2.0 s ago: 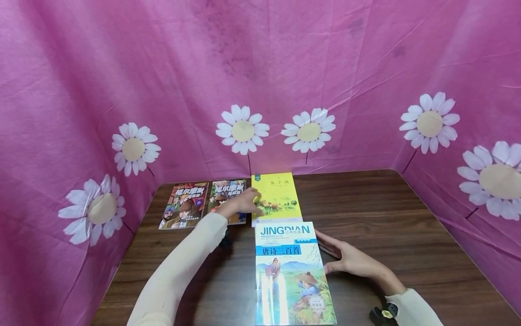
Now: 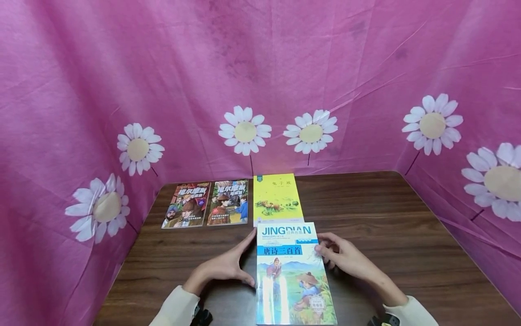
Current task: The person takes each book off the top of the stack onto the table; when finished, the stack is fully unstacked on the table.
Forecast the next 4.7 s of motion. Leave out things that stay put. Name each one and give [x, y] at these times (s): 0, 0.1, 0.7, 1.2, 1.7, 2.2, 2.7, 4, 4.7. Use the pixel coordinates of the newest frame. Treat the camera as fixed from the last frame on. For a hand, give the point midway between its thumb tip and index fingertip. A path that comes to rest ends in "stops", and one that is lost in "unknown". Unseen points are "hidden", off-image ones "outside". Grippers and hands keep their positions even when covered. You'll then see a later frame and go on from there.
blue and white JINGDIAN poetry book: [293, 269] [293, 269] [294, 269] [298, 268] [303, 266] [311, 264] [313, 262] [342, 201] [343, 190]
right hand: [322, 244] [320, 248] [321, 252] [322, 260] [327, 257] [334, 254] [334, 250] [372, 190] [370, 179]

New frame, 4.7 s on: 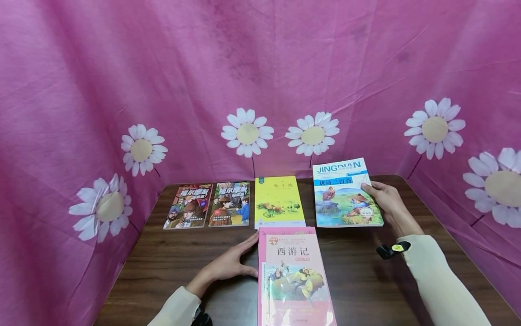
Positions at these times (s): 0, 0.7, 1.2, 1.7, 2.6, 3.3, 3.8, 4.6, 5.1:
blue and white JINGDIAN poetry book: [345, 193] [334, 194] [333, 197] stops
right hand: [372, 182] [359, 180] [358, 193] [356, 194] [356, 196] [345, 214] [326, 240] [317, 257] [319, 257]

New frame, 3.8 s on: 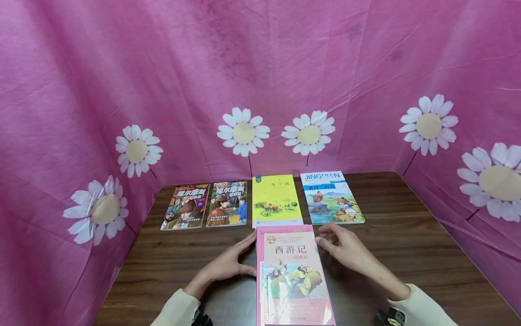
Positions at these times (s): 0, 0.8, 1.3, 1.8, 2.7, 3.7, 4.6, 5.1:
pale pink Journey to the West book: [295, 275] [295, 275] [298, 275] [308, 272] [316, 264] [364, 203] [387, 185] [382, 188]
right hand: [324, 238] [315, 255] [317, 255] [322, 249] [332, 247] [386, 189] [413, 170] [409, 179]

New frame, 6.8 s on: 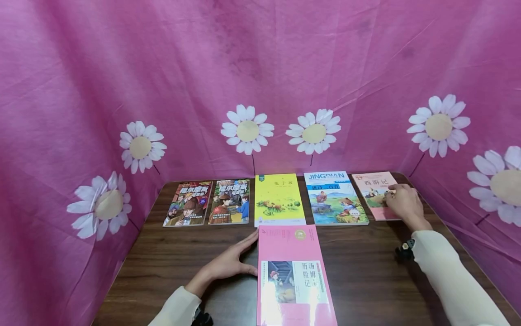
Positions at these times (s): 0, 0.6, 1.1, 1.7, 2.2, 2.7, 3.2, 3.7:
bright pink Tom Sawyer book: [294, 273] [294, 273] [294, 273] [294, 273] [294, 274] [299, 273] [311, 267] [317, 262]
right hand: [398, 192] [364, 198] [349, 214] [332, 243] [318, 263] [322, 264] [332, 255] [338, 248]

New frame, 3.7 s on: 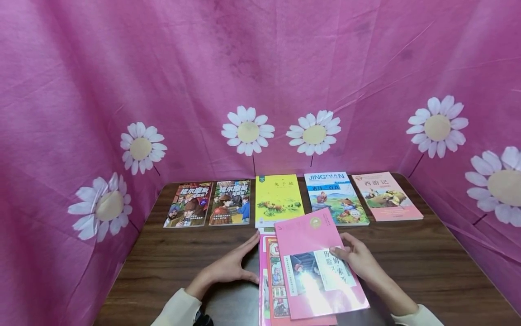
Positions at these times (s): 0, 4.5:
bright pink Tom Sawyer book: [318, 263] [434, 272]
right hand: [339, 248] [472, 258]

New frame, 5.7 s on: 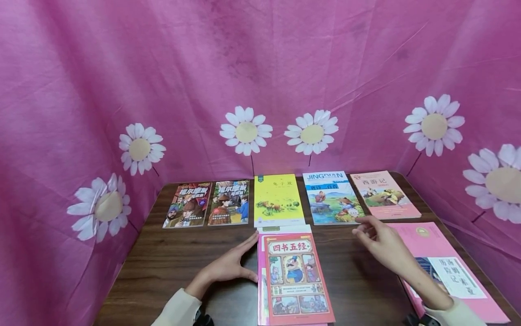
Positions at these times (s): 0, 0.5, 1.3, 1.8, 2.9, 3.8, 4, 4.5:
red illustrated Four Books Five Classics book: [296, 276] [296, 276] [298, 275] [302, 275] [338, 264] [368, 263] [367, 264] [361, 268]
right hand: [362, 228] [329, 236] [314, 254] [318, 253] [355, 234] [386, 233] [385, 236] [381, 246]

